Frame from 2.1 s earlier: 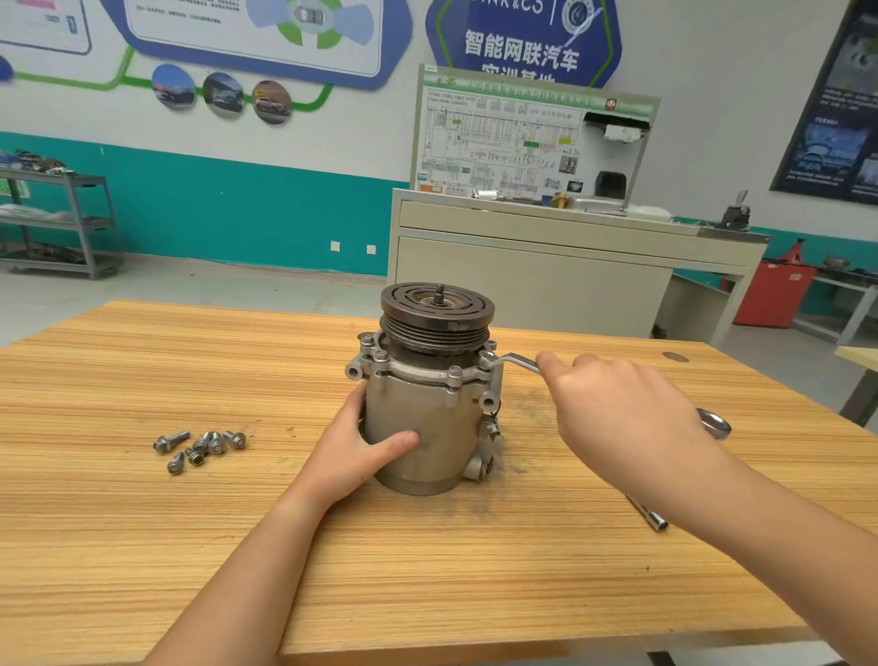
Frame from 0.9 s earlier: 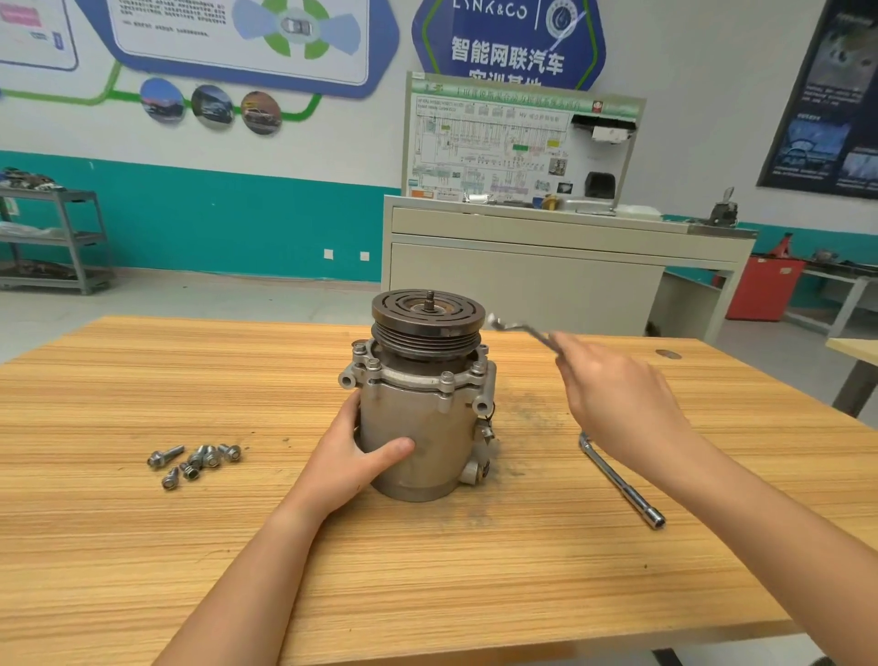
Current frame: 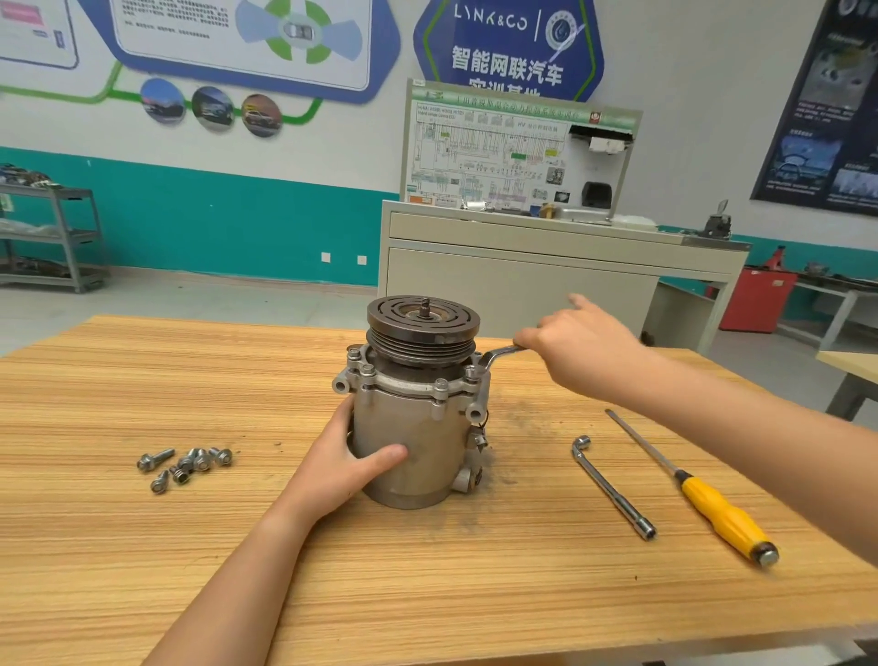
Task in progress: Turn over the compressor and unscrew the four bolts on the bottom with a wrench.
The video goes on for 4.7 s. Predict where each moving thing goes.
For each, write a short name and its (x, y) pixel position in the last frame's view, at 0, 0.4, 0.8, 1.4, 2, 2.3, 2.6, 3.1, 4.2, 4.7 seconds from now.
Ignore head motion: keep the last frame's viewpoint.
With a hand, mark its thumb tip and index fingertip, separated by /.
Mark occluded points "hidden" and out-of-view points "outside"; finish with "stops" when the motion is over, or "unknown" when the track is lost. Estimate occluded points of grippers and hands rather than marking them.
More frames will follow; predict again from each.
offset ring wrench: (510, 349) (534, 319) (525, 377) (518, 357) (542, 326) (551, 379) (536, 369) (525, 366) (527, 354) (529, 350)
left hand: (403, 447)/(375, 388) (402, 448)/(379, 393) (401, 445)/(375, 389) (402, 445)/(377, 389) (416, 452)/(379, 389) (437, 466)/(377, 396) (454, 457)/(359, 398) (455, 459)/(359, 395) stops
right hand: (546, 334)/(507, 329) (520, 329)/(517, 324) (573, 395)/(516, 328) (561, 340)/(501, 322) (533, 342)/(526, 313) (564, 387)/(539, 351) (564, 379)/(532, 339) (567, 380)/(532, 350) (540, 358)/(525, 334) (542, 359)/(522, 332)

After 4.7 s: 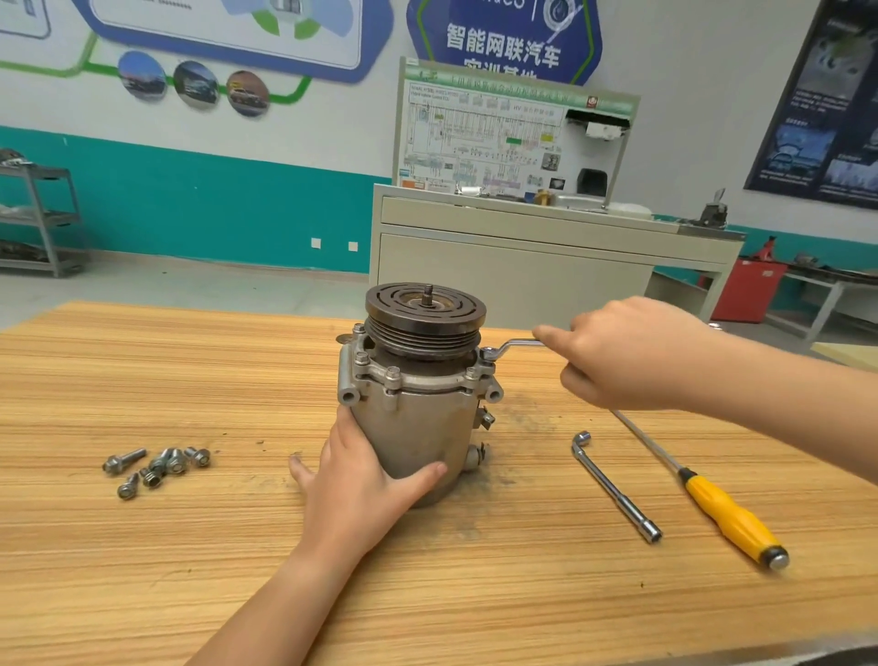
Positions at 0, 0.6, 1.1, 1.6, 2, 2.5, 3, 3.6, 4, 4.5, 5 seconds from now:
offset ring wrench: (531, 343) (488, 331) (559, 358) (518, 360) (531, 342) (489, 331) (547, 345) (524, 353) (509, 328) (579, 290) (517, 359)
right hand: (545, 353)/(523, 324) (487, 323)/(472, 316) (568, 370)/(547, 328) (563, 379)/(518, 318) (570, 326)/(533, 320) (495, 315)/(476, 306) (564, 358)/(537, 311) (553, 364)/(510, 310) (547, 328)/(521, 319) (570, 312)/(564, 267) (569, 383)/(518, 317)

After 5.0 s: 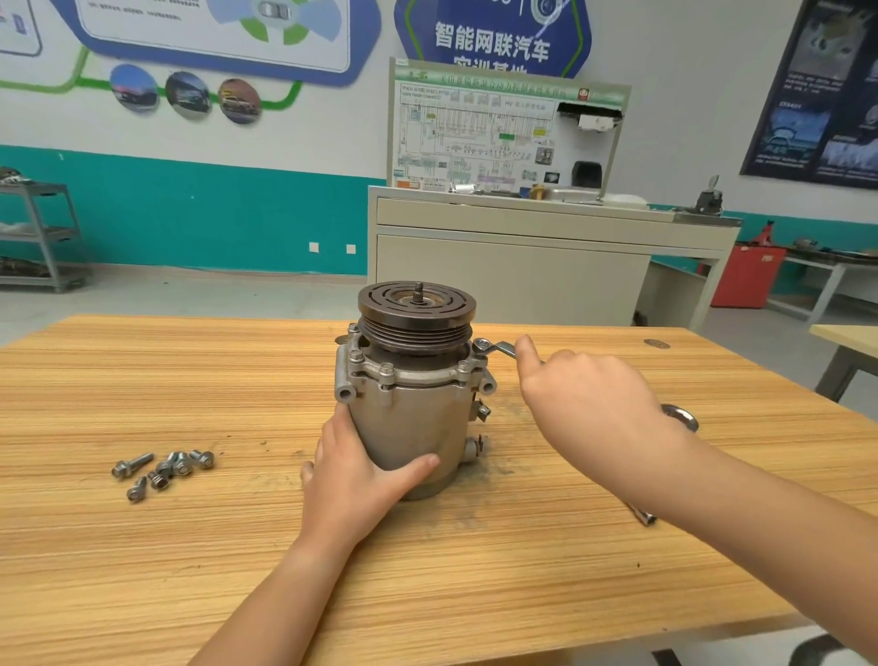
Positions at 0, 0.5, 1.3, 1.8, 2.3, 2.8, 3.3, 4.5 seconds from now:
offset ring wrench: (509, 350) (509, 343) (556, 283) (521, 348) (522, 329) (510, 329) (527, 347) (517, 333)
right hand: (559, 372)/(508, 310) (555, 352)/(498, 304) (536, 289)/(535, 285) (573, 365)/(527, 321) (568, 319)/(528, 304) (531, 327)/(523, 325) (562, 355)/(521, 308) (562, 319)/(506, 299)

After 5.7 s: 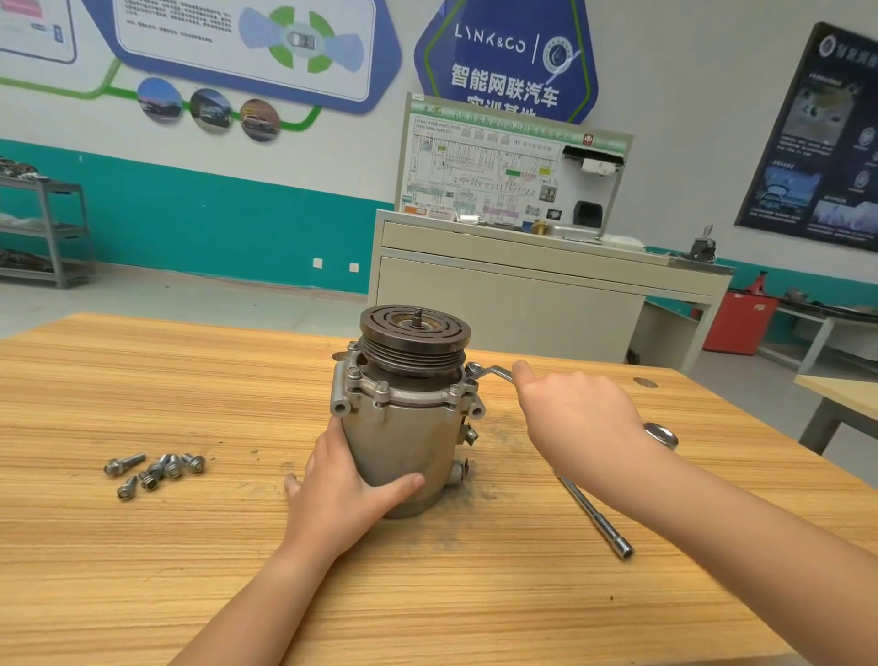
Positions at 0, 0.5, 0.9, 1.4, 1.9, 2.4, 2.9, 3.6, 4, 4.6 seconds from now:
offset ring wrench: (505, 373) (501, 383) (511, 371) (496, 373) (501, 370) (493, 351) (554, 312) (491, 373) (508, 366) (474, 346)
right hand: (553, 392)/(512, 336) (535, 387)/(498, 346) (557, 380)/(510, 324) (528, 388)/(501, 334) (514, 383)/(499, 339) (524, 343)/(498, 337) (546, 329)/(543, 298) (530, 388)/(510, 382) (540, 363)/(537, 374) (480, 334)/(464, 323)

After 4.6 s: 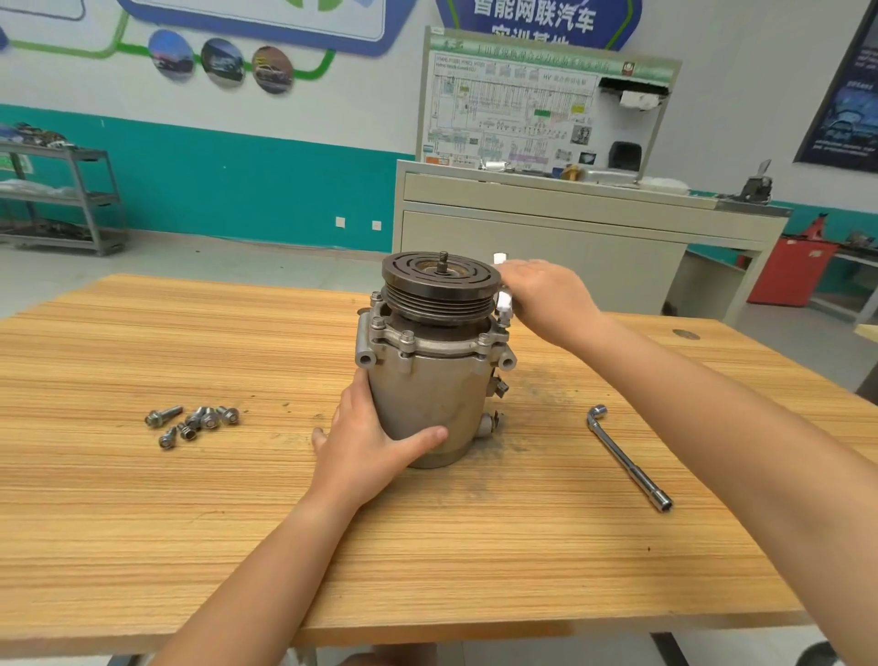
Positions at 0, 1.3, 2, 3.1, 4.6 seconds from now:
metal compressor with pulley: (434, 360) (432, 359) (448, 371) (437, 367) (434, 360)
offset ring wrench: (503, 294) (533, 300) (555, 350) (544, 357) (505, 297)
left hand: (445, 425)/(373, 355) (444, 421)/(369, 354) (519, 271)/(517, 259) (518, 313)/(517, 299) (420, 393)/(339, 312)
right hand: (511, 281)/(493, 270) (580, 281)/(540, 276) (538, 341)/(520, 347) (534, 360)/(513, 354) (520, 299)/(494, 285)

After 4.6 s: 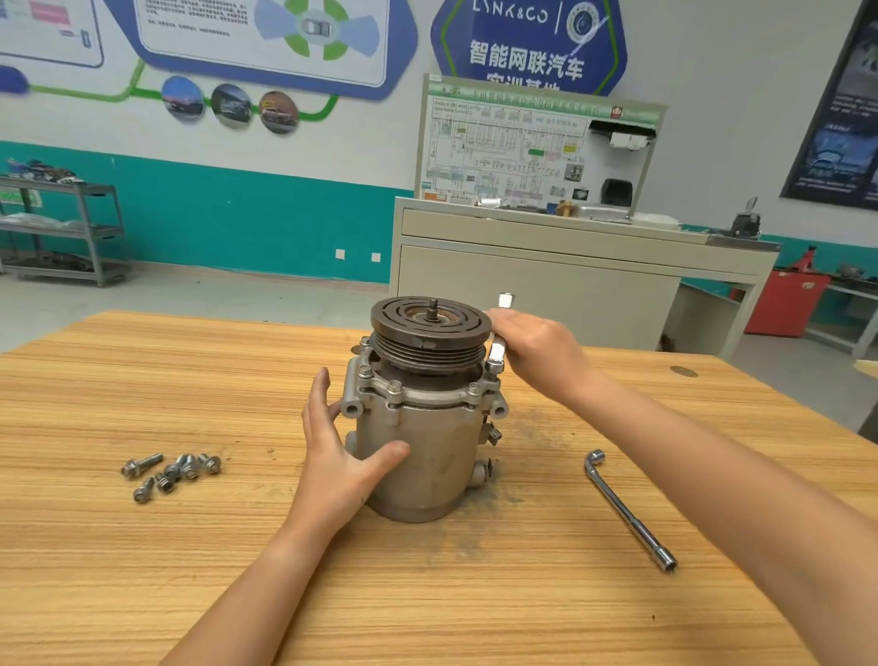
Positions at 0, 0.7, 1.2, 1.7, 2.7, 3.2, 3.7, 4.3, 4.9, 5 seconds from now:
metal compressor with pulley: (424, 409) (424, 409) (423, 409) (424, 408) (429, 402) (429, 402) (443, 416) (458, 432) (459, 424) (459, 424)
offset ring wrench: (498, 341) (545, 349) (556, 390) (525, 361) (494, 345) (539, 444) (561, 478) (555, 495) (562, 498) (579, 468)
steel bolt: (492, 369) (492, 369) (492, 369) (492, 369) (492, 369) (492, 369) (492, 369) (522, 401) (291, 347) (176, 410)
left hand: (408, 446)/(327, 358) (405, 444)/(325, 361) (409, 450)/(338, 369) (434, 472)/(379, 390) (434, 490)/(394, 401) (435, 487)/(397, 406) (425, 489)/(384, 394) (522, 398)/(529, 396) (301, 362)/(306, 337) (178, 424)/(188, 403)
right hand: (512, 343)/(486, 328) (603, 369)/(548, 324) (540, 388)/(504, 334) (571, 363)/(519, 328) (489, 340)/(474, 334) (490, 356)/(507, 390) (516, 386)/(523, 422) (533, 424)/(530, 463) (552, 437)/(541, 466) (566, 436)/(553, 463)

